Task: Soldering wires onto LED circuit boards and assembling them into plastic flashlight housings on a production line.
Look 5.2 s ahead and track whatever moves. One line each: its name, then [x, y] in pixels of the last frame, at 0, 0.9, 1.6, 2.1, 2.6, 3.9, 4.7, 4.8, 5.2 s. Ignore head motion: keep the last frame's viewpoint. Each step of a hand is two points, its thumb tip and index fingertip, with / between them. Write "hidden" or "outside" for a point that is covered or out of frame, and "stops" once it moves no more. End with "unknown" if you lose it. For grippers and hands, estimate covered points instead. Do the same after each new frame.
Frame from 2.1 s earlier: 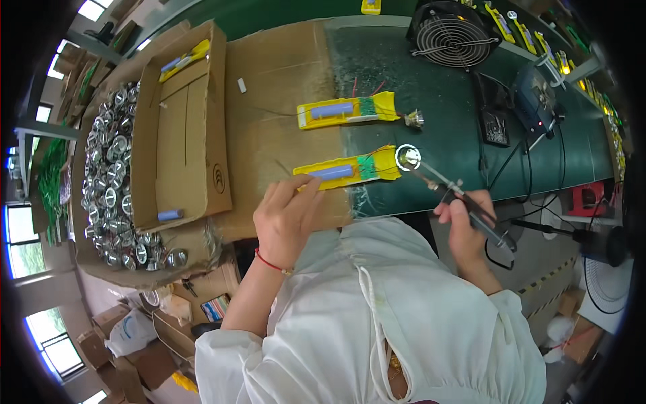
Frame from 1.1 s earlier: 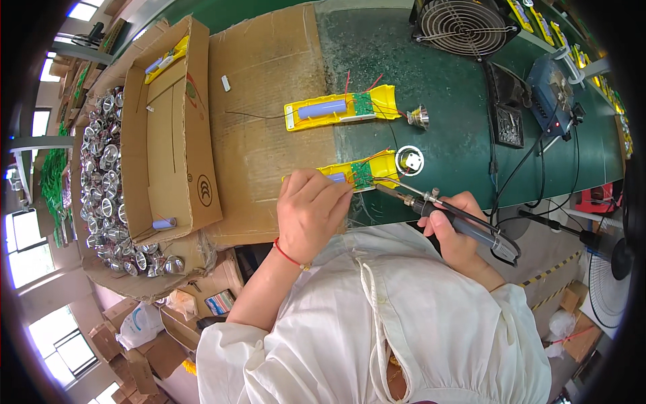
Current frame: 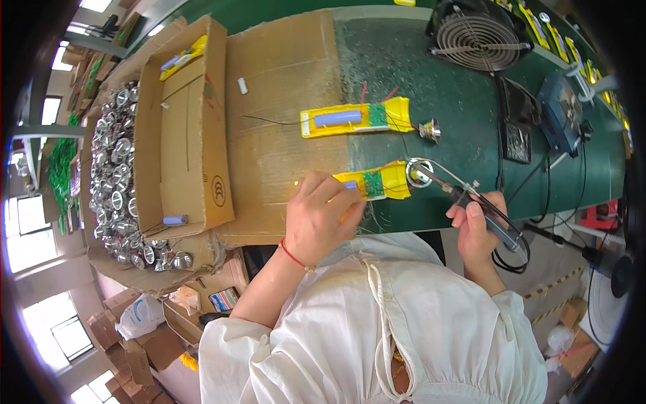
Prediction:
soldering iron: [476, 207] [496, 200] [488, 211] [490, 212] [492, 202] [494, 188] [490, 190] [491, 193] [478, 212]
yellow flashlight housing with battery: [359, 183] [363, 187] [357, 186] [358, 187] [358, 192] outside outside stops
yellow flashlight housing with battery: [355, 118] [355, 118] [355, 118] [355, 118] [355, 118] [355, 118] [357, 163] stops
small white plastic strip: [242, 86] [277, 86] [301, 191] hidden hidden hidden hidden hidden hidden
left hand: [355, 198]/[356, 190] [259, 85]/[274, 68] [293, 184]/[293, 179] [304, 180]/[302, 179] [303, 193]/[302, 167] [305, 5]/outside [357, 180]/[362, 142] [366, 174]/[362, 146] [354, 168]/[355, 156]
right hand: [475, 202]/[477, 198] [493, 193]/[494, 190] [486, 207]/[488, 203] [485, 207]/[486, 203] [488, 195]/[489, 193] [491, 181]/[492, 184] [490, 185]/[489, 185] [487, 186]/[486, 185] [474, 208]/[477, 202]

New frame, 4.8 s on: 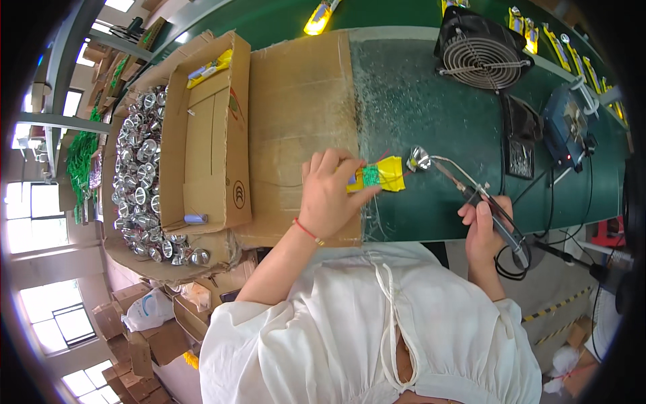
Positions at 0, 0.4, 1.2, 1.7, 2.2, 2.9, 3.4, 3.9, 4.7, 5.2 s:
soldering iron: [487, 207] [474, 225] [441, 224] [446, 220] [451, 225] [448, 230] [443, 227] [443, 225] [459, 218] [482, 196]
yellow flashlight housing with battery: [359, 177] [358, 181] [356, 180] [356, 180] [354, 182] [354, 182] [354, 182] [354, 181] [356, 181] [297, 25]
left hand: [369, 190]/[365, 164] [358, 184]/[359, 173] [360, 186]/[359, 183] [360, 185]/[358, 183] [358, 187]/[352, 188] [352, 195]/[360, 185] [357, 191]/[358, 188] [359, 193]/[359, 190] [357, 196]/[359, 179] [303, 44]/[286, 41]
right hand: [483, 200]/[482, 199] [470, 221]/[473, 216] [426, 215]/[433, 212] [435, 215]/[441, 211] [443, 221]/[449, 216] [437, 226]/[444, 220] [433, 221]/[440, 217] [432, 220]/[437, 216] [452, 213]/[458, 210] [478, 189]/[479, 189]

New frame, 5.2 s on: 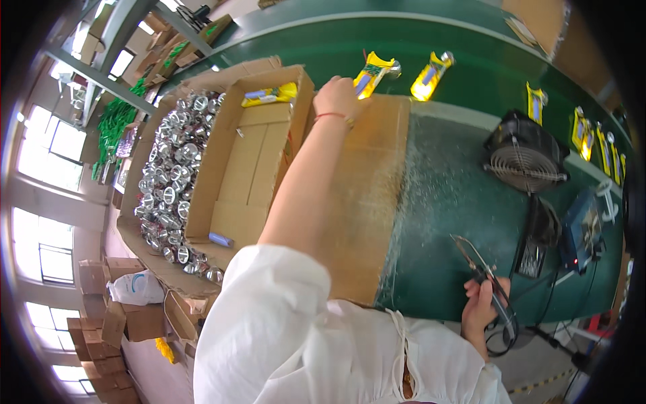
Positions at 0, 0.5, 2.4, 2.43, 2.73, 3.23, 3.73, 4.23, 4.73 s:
soldering iron: [490, 286] [487, 282] [452, 304] [450, 302] [446, 297] [451, 295] [517, 320] [490, 316] [461, 310]
yellow flashlight housing with battery: [367, 78] [385, 79] stops
yellow flashlight housing with battery: [270, 95] [270, 95] [384, 241] stops
left hand: [369, 100]/[353, 91] [293, 53]/[293, 45] [386, 250]/[386, 246] [384, 248]/[384, 244] [385, 245]/[385, 242] [382, 249]/[382, 245] [375, 246]/[376, 243] [310, 253]/[322, 246] [334, 277]/[346, 270]
right hand: [488, 280]/[489, 279] [485, 276]/[488, 277] [444, 297]/[451, 291] [439, 296]/[447, 289] [435, 287]/[441, 286] [443, 287]/[448, 284] [516, 311]/[524, 310] [487, 313]/[494, 306] [455, 307]/[461, 300]

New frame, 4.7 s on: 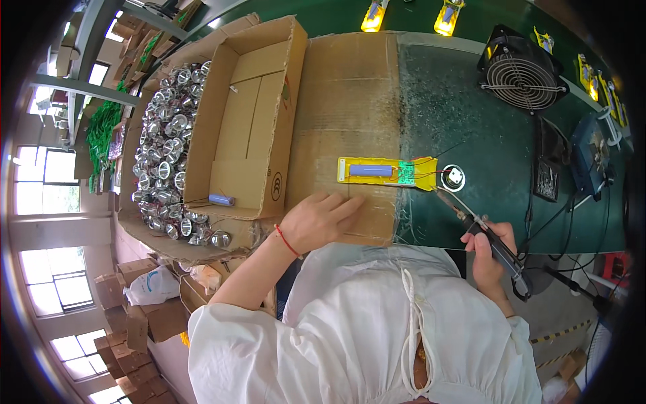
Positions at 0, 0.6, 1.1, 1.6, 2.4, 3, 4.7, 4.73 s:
soldering iron: [486, 235] [476, 224] [471, 220] [481, 222] [474, 220] [508, 211] [495, 190] [495, 190]
yellow flashlight housing with battery: [387, 172] [390, 170] [389, 173] [389, 174] [387, 174] [384, 172] [341, 17] [341, 17]
left hand: [342, 219]/[354, 208] [388, 179]/[389, 176] [388, 182]/[388, 180] [390, 184]/[387, 184] [389, 184]/[387, 185] [350, 183]/[362, 158] [233, 139]/[234, 123] [228, 155]/[231, 139]
right hand: [479, 232]/[483, 225] [463, 219]/[468, 214] [459, 212]/[464, 210] [471, 209]/[475, 209] [463, 209]/[466, 208] [499, 198]/[499, 198] [492, 184]/[493, 185] [491, 184]/[493, 185]

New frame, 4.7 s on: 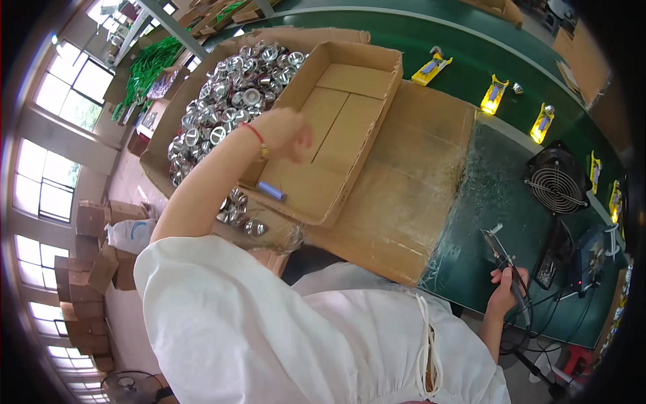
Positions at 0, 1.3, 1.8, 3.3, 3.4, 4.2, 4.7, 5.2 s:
soldering iron: [510, 272] [483, 292] [483, 293] [563, 297] [567, 290] [536, 242] stops
shallow open cardboard box: [328, 133] [334, 130] [408, 97] hidden hidden hidden hidden hidden
left hand: [301, 156]/[307, 141] [321, 230]/[311, 204] [405, 218]/[411, 214] unknown
right hand: [508, 266]/[509, 267] [473, 280]/[477, 280] [473, 280]/[475, 281] [563, 280]/[561, 282] [568, 277]/[566, 280] [477, 296]/[480, 285] [576, 310]/[576, 312] [601, 278]/[608, 290]

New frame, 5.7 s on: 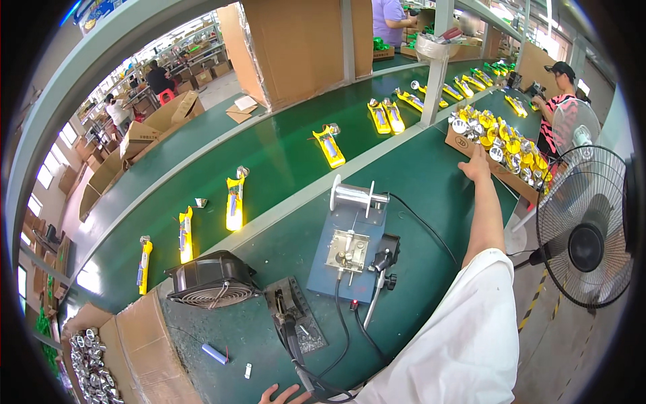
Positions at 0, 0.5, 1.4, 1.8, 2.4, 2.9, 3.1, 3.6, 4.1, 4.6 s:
cardboard tray full of yellow housings: [497, 149] [499, 150] [483, 160] [481, 157] [474, 171] [472, 181] [469, 182] [456, 178] stops
left hand: outside/[314, 399] outside/[310, 399] outside/[315, 393] outside/[316, 396] [304, 403]/[317, 395] [304, 403]/[317, 396] stops
right hand: [462, 162]/[481, 141] [452, 166]/[470, 152] [443, 183]/[450, 169] [435, 165]/[435, 164] [447, 206]/[448, 206] [451, 228]/[452, 224] [435, 219]/[435, 215] [399, 187]/[395, 186] [524, 235]/[513, 239] [514, 228]/[503, 229]

